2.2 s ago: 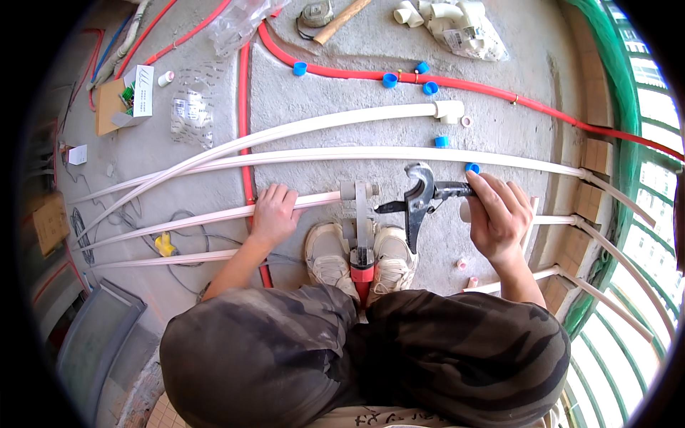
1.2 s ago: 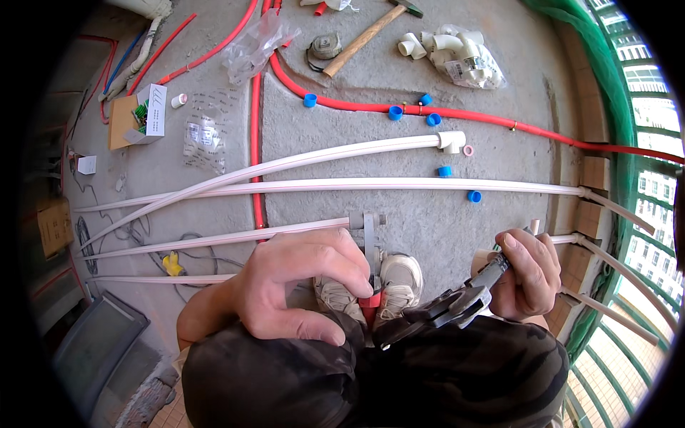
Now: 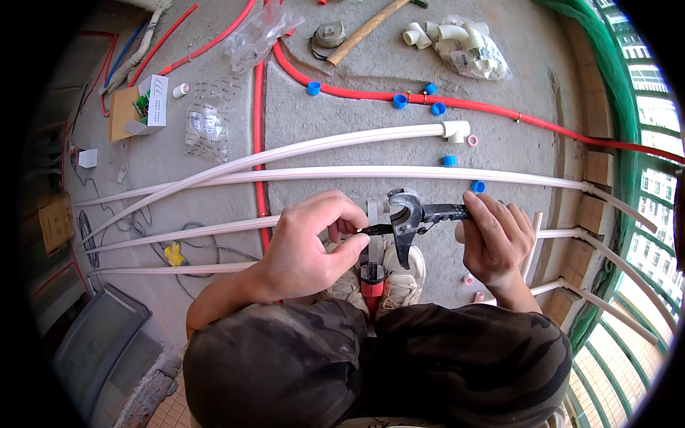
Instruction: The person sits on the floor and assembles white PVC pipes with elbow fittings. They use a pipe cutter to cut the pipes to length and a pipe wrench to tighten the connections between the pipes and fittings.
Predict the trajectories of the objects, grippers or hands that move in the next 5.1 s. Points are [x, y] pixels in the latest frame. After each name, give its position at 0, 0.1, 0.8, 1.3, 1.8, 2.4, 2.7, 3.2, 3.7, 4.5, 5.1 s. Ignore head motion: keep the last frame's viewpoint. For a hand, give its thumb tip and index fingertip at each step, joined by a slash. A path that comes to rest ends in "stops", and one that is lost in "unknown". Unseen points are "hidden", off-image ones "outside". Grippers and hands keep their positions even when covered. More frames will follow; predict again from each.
black metal pipe cutter: [412, 218] [412, 219] [409, 220] [408, 219] [406, 219] [439, 211] [452, 225] [454, 230] stops
long white pipe with red stripe: [214, 229] [214, 229] [214, 229] [214, 229] [214, 229] [214, 229] [214, 229] [214, 229] [214, 229] [158, 274] [165, 273]
white elbow fitting: [461, 232] [461, 233] [460, 233] [458, 233] [456, 235] [478, 238] [481, 243] [484, 249] [455, 253] [370, 276] [434, 230]
left hand: [360, 238]/[360, 227] [359, 239]/[361, 228] [357, 238]/[359, 227] [356, 240]/[357, 228] [355, 239]/[355, 230] [284, 152]/[285, 152] [279, 155]/[287, 130] [296, 144]/[293, 158] [291, 196]/[298, 177] [284, 243]/[282, 240] [286, 272]/[262, 261]
right hand: [475, 219]/[469, 194] [474, 221]/[470, 194] [470, 218]/[468, 196] [470, 219]/[467, 195] [468, 218]/[463, 197] [482, 216]/[482, 202] [483, 227]/[483, 218] [478, 220]/[480, 217] [460, 229]/[450, 241] [339, 257]/[349, 245] [451, 230]/[434, 207]

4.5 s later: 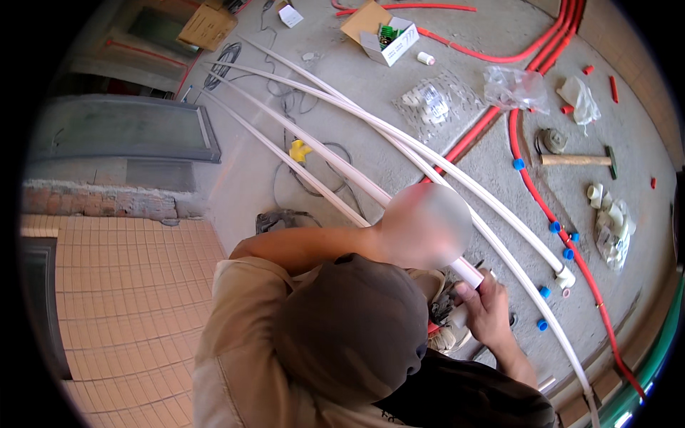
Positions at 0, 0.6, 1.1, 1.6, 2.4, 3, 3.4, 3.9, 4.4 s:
long white pipe with red stripe: [330, 156] [327, 161] [338, 153] [389, 198] [383, 206] [383, 199] [382, 197] [388, 197] [392, 194]
white elbow fitting: [459, 315] [511, 324] [514, 334] [485, 336] [495, 331] [472, 315] stops
left hand: [442, 242]/[443, 239] [412, 259]/[404, 235] [419, 260]/[410, 232] [423, 271]/[418, 250] [419, 281]/[413, 260] [422, 272]/[414, 254] [421, 274]/[413, 256] stops
right hand: [459, 285]/[463, 283] [523, 333]/[523, 311] [521, 339]/[519, 321] [484, 337]/[480, 332] [495, 330]/[493, 316] [464, 318]/[466, 312] [463, 315]/[464, 312] [459, 317]/[462, 311] [457, 318]/[461, 310]

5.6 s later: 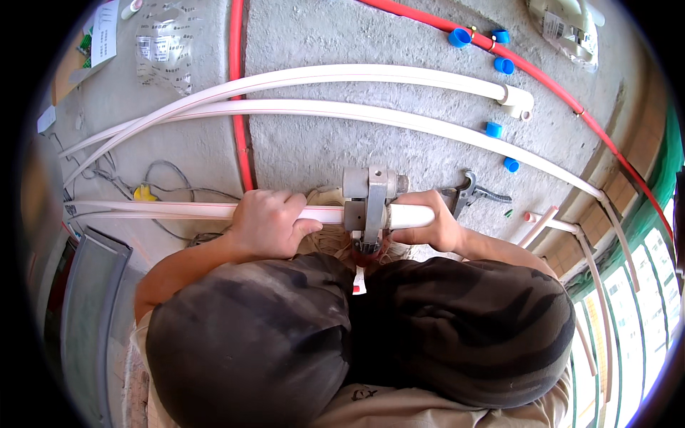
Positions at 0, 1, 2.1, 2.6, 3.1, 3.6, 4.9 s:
long white pipe with red stripe: [203, 210] [206, 213] [204, 219] [203, 225] [206, 215] [207, 215] [200, 208]
left hand: [314, 227]/[292, 217] [323, 231]/[303, 216] [329, 231]/[309, 212] [334, 227]/[311, 215] [338, 222]/[315, 209] [318, 221]/[313, 212] [337, 228]/[319, 207]

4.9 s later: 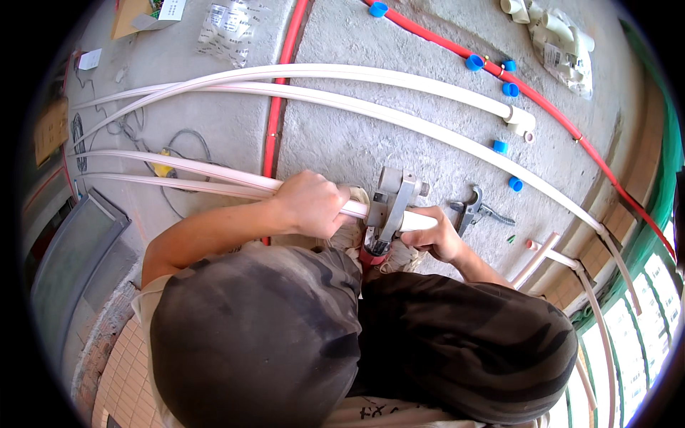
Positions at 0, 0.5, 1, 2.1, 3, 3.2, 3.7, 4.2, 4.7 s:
long white pipe with red stripe: [219, 172] [224, 174] [193, 171] [245, 173] [243, 179] [241, 178] [237, 177] [235, 178] [230, 178]
white elbow fitting: [418, 223] [419, 224] [426, 228] [474, 230] [462, 237] [460, 238] [457, 232] [452, 226] [450, 223]
left hand: [347, 223]/[332, 201] [346, 219]/[332, 202] [283, 197]/[267, 187] [376, 225]/[362, 187] [371, 232]/[361, 202] [380, 235]/[374, 206] [382, 236]/[369, 215] stops
right hand: [403, 239]/[398, 231] [410, 232]/[407, 223] [418, 239]/[412, 223] [476, 235]/[462, 212] [457, 247]/[445, 218] [449, 245]/[445, 219] [445, 240]/[445, 215] [440, 234]/[441, 208] [439, 230]/[438, 203]

